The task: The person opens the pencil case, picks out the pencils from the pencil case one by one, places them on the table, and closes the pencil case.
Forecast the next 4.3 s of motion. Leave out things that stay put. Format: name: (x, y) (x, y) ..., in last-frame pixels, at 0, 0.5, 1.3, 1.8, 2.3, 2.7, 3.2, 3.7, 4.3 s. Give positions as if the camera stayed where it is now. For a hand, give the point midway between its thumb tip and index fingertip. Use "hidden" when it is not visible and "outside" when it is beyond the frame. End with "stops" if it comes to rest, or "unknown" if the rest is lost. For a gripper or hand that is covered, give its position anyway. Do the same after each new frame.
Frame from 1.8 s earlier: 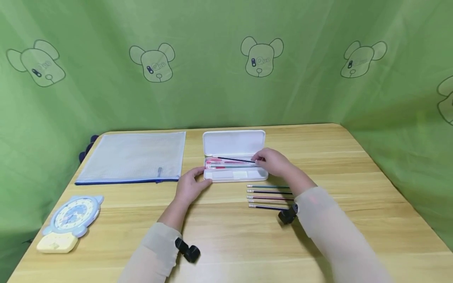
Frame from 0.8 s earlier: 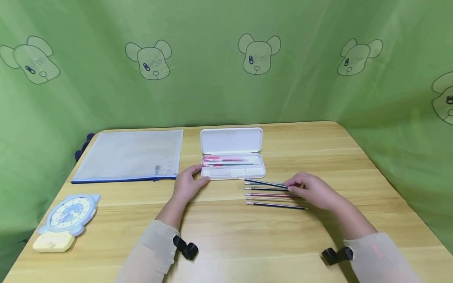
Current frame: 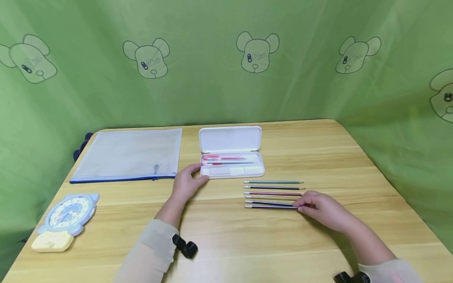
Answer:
light blue pencil: (231, 163) (231, 163) (231, 163) (231, 163) (231, 163) (231, 162) (231, 162) (231, 160) (242, 161)
right hand: (306, 207) (307, 208) (290, 181) (264, 160) (255, 159) (256, 160) (255, 161) (256, 158) (274, 161)

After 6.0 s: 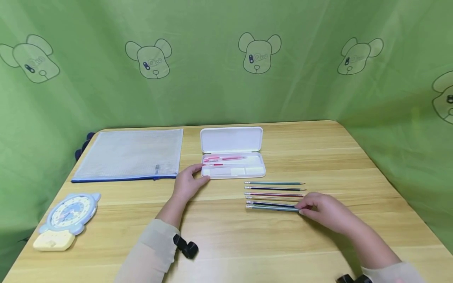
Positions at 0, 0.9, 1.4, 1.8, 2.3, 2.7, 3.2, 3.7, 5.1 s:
right hand: (307, 209) (308, 216) (305, 202) (292, 175) (281, 147) (273, 135) (272, 136) (274, 149) unknown

